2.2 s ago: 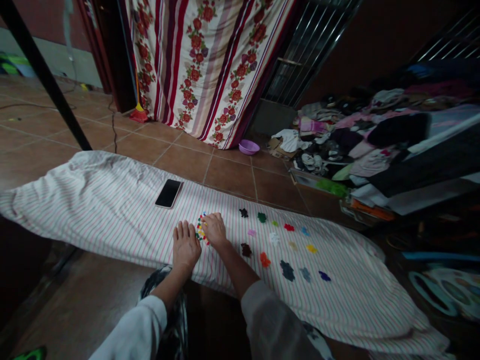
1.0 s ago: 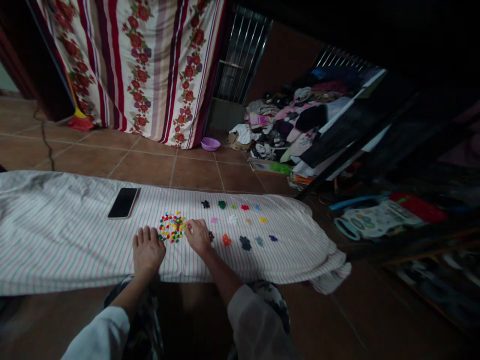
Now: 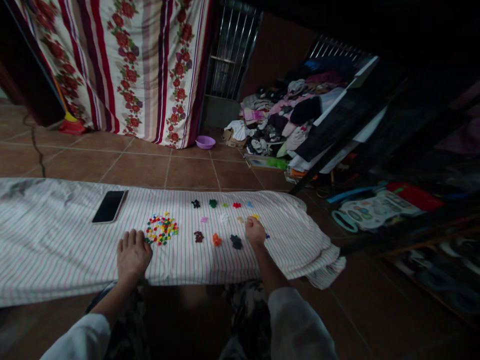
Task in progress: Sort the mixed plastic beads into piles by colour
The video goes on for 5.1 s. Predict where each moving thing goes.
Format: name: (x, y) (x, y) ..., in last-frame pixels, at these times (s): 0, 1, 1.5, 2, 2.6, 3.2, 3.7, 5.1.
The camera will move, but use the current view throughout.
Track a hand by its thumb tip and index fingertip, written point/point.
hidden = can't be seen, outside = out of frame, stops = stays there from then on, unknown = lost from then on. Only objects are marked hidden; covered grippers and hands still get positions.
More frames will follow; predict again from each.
right hand: (250, 223)/(247, 220) (247, 221)/(243, 219) (248, 221)/(242, 219) (247, 219)/(242, 216) (201, 220)/(195, 219) (168, 228)/(164, 228) (163, 224)/(163, 227) (173, 229)/(170, 226)

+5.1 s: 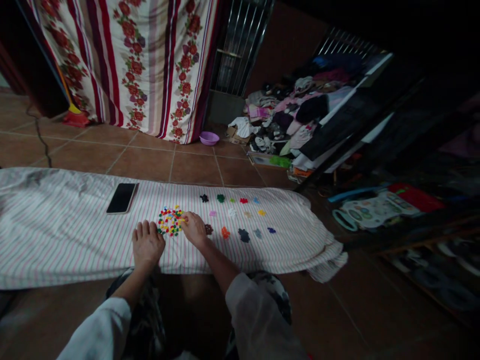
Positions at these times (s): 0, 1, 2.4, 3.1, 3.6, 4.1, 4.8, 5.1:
yellow plastic bead: (180, 220) (235, 215) (264, 212) hidden hidden hidden hidden hidden
right hand: (184, 222)/(181, 219) (237, 217)/(233, 214) (268, 214)/(262, 211) (235, 210)/(230, 208) (182, 233)/(177, 234) (176, 228)/(171, 227) (174, 226)/(171, 226) (173, 224)/(171, 223)

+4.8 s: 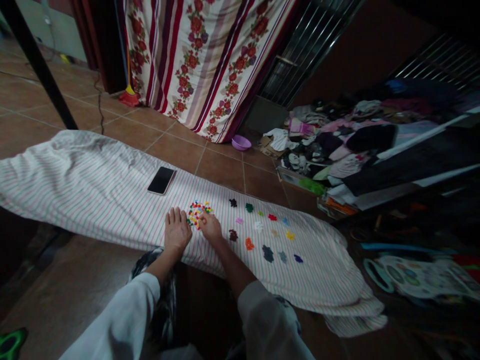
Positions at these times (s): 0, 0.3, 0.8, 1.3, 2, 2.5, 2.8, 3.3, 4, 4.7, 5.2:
yellow plastic bead: hidden hidden hidden (213, 222) (254, 230) (287, 237) (294, 238) (293, 237) (287, 234) hidden hidden
right hand: (201, 221)/(198, 221) (201, 219)/(199, 218) (202, 221)/(201, 219) (215, 227)/(210, 223) (256, 234)/(252, 230) (290, 241)/(284, 235) (298, 241)/(291, 234) (297, 242)/(291, 235) (285, 236)/(283, 231) (288, 236)/(284, 232) (274, 225)/(269, 222)

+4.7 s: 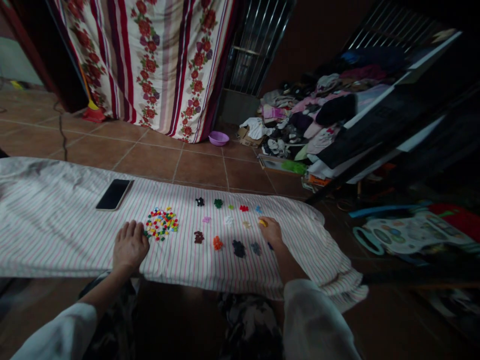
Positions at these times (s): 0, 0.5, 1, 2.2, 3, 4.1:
yellow plastic bead: hidden hidden hidden (154, 218) (211, 222) (270, 227)
right hand: (262, 223)/(258, 220) (239, 215)/(236, 213) (167, 229)/(162, 229) (155, 221)/(154, 221) (211, 224)/(208, 222) (272, 231)/(268, 227)

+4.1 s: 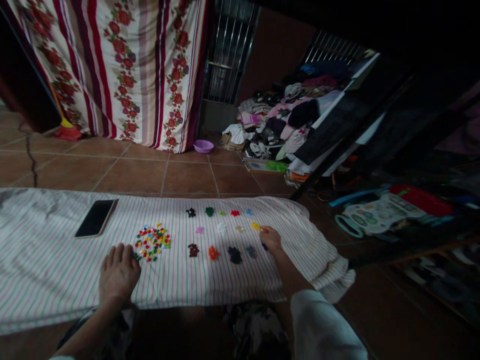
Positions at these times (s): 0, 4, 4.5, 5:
right hand: (263, 232)/(259, 229) (249, 284)/(248, 277) (246, 282)/(246, 276) (243, 282)/(245, 279)

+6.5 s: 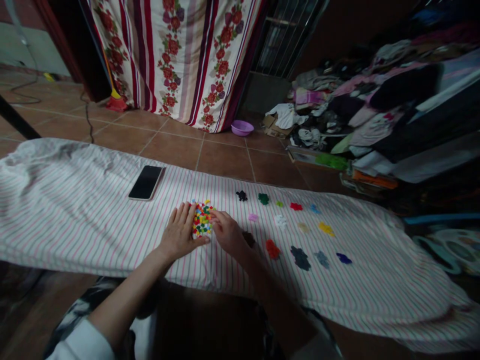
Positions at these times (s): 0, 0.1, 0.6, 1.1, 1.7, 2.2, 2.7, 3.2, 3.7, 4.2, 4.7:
light blue plastic bead: hidden hidden hidden hidden hidden hidden (204, 224) (249, 204) (327, 209) (322, 213) hidden
left hand: (208, 240)/(195, 205) (211, 235)/(199, 202) (218, 228)/(220, 214) (196, 232)/(201, 208) (201, 232)/(199, 206) (197, 217)/(202, 205) (201, 215)/(203, 211) (205, 215)/(205, 210) stops
right hand: (216, 221)/(207, 211) (218, 221)/(207, 212) (224, 207)/(215, 202) (218, 216)/(215, 217) (207, 228)/(205, 228) (204, 230)/(201, 229) (208, 230)/(205, 228) (252, 209)/(247, 205) (325, 209)/(321, 205) (326, 216)/(317, 210) (324, 209)/(317, 205)

